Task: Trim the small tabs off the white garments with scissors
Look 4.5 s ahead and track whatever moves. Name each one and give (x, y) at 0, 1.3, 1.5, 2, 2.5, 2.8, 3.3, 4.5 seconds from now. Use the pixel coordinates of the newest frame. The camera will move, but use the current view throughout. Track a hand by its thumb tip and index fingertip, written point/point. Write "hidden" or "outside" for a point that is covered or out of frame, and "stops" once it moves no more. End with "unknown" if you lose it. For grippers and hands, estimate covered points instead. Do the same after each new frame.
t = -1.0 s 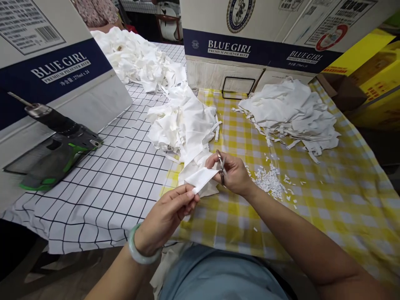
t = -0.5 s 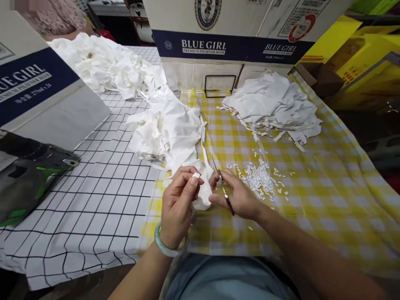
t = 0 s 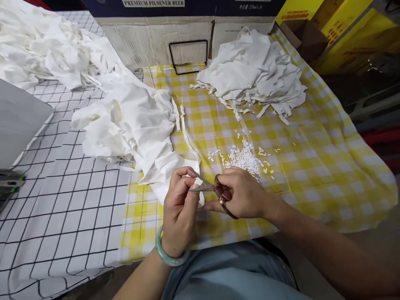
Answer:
metal scissors: (214, 188) (240, 185) (258, 157) (187, 149) (186, 134) (183, 150) (181, 148) (184, 183)
white garment with straps: (178, 178) (190, 176) (186, 177) (161, 179) (157, 185) (157, 185) (157, 185) (138, 209)
left hand: (196, 184)/(203, 194) (229, 178)/(235, 189) (203, 183)/(207, 195) (176, 189)/(174, 191) (188, 170)/(198, 173) (187, 173)/(196, 180) (186, 174)/(195, 179) (153, 189)/(175, 194)
right hand: (203, 208)/(223, 197) (231, 191)/(247, 199) (234, 168)/(239, 169) (194, 149)/(196, 149) (187, 141)/(188, 141) (188, 153)/(186, 153) (185, 154)/(185, 153) (164, 198)/(175, 188)

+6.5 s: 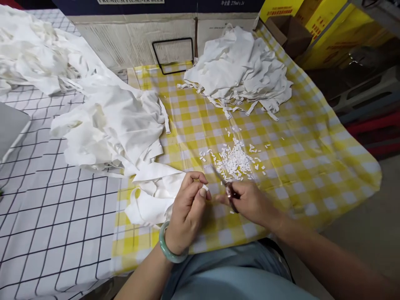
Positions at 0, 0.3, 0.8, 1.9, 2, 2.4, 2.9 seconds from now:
metal scissors: (225, 184) (215, 180) (197, 106) (154, 130) (167, 153) (186, 169) (188, 150)
white garment with straps: (156, 198) (165, 200) (154, 107) (225, 50) stops
white garment with straps: hidden hidden hidden (121, 134) (122, 144) (114, 197) (90, 202)
left hand: (204, 188)/(210, 202) (154, 206)/(150, 209) (147, 106)/(152, 100) (118, 167)/(122, 171) (122, 175)/(137, 181) (110, 206)/(117, 208) outside/(5, 187)
right hand: (218, 198)/(232, 202) (196, 198)/(204, 181) (171, 113)/(186, 108) (142, 147)/(146, 138) (146, 175)/(153, 163) (169, 190)/(180, 175) (173, 162)/(181, 149)

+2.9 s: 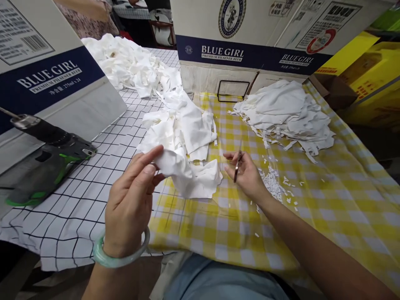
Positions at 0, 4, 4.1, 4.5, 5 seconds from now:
metal scissors: (238, 163) hidden hidden hidden (206, 169)
white garment with straps: (191, 173) hidden hidden hidden (200, 186)
pile of white garments: (286, 114) (296, 114) (301, 109) (305, 113) (309, 119)
right hand: (224, 168)/(232, 160) (309, 109)/(311, 108) (305, 102)/(307, 101) (327, 105)/(327, 104) (225, 177)/(223, 180)

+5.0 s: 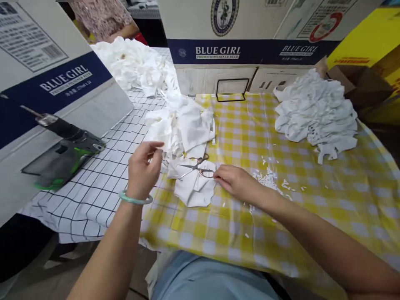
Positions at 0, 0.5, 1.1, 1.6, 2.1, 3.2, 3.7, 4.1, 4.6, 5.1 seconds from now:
metal scissors: (197, 167) (189, 169) (188, 166) (211, 210) (224, 238) (229, 233) (260, 223) (265, 199) (252, 196) (258, 204)
white garment with straps: (194, 183) (194, 183) (194, 183) (194, 183) (190, 181) hidden (189, 180) (197, 183) (201, 180) (205, 181)
left hand: (166, 150)/(169, 146) (170, 177)/(174, 176) (179, 173)/(180, 178) (154, 161)/(157, 155) (179, 156)/(182, 159) unknown
right hand: (216, 176)/(214, 179) (197, 170)/(194, 169) (194, 170)/(194, 168) (214, 214)/(216, 211) (195, 192)/(194, 179) (240, 220)/(235, 223) (261, 221)/(254, 213) (252, 207)/(254, 196) (229, 201)/(236, 196) (243, 216)/(263, 219)

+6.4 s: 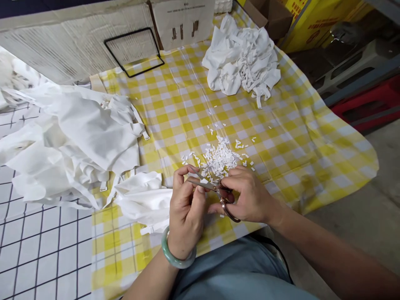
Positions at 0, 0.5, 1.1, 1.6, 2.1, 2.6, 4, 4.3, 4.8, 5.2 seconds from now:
metal scissors: (217, 189) (237, 186) (137, 192) (129, 263) (170, 186) (172, 195) (123, 237) (130, 210) (130, 222) (184, 209)
white garment with straps: (145, 198) (156, 200) hidden hidden (95, 213) (127, 205) (111, 243) (85, 240) (88, 254) (107, 235)
left hand: (200, 185)/(209, 198) (219, 182)/(225, 197) unknown
right hand: (208, 205)/(231, 200) (227, 194)/(247, 198) (132, 207)/(138, 193) outside/(134, 271) (143, 206)/(155, 200) (153, 211)/(165, 197) (140, 228)/(129, 232) (127, 217)/(120, 222) (90, 269)/(124, 239) (169, 250)/(191, 217)

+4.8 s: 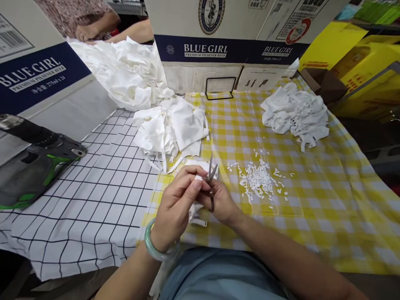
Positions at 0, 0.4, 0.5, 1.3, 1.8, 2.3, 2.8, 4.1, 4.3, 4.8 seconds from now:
metal scissors: (210, 181) (237, 193) (242, 196) (249, 200) (250, 200) (261, 207) (263, 188) (230, 172) (231, 171) (232, 195)
white garment with straps: (195, 183) (198, 181) (204, 184) (219, 185) (220, 185) (230, 186) (218, 198) (207, 200) stops
left hand: (198, 180)/(207, 190) (218, 181)/(223, 196) (229, 183)/(233, 199) (243, 188)/(247, 203) (246, 190)/(252, 203) (265, 193)/(265, 209) (209, 181)/(213, 181) (195, 183)/(199, 189) (199, 185)/(200, 193) (187, 196)/(188, 190)
right hand: (191, 192)/(198, 191) (227, 210)/(238, 202) (233, 214)/(248, 208) (241, 213)/(257, 213) (244, 211)/(260, 215) (257, 212)/(270, 220) (249, 193)/(251, 191) (217, 180)/(220, 174) (215, 179)/(219, 173) (219, 203)/(221, 190)

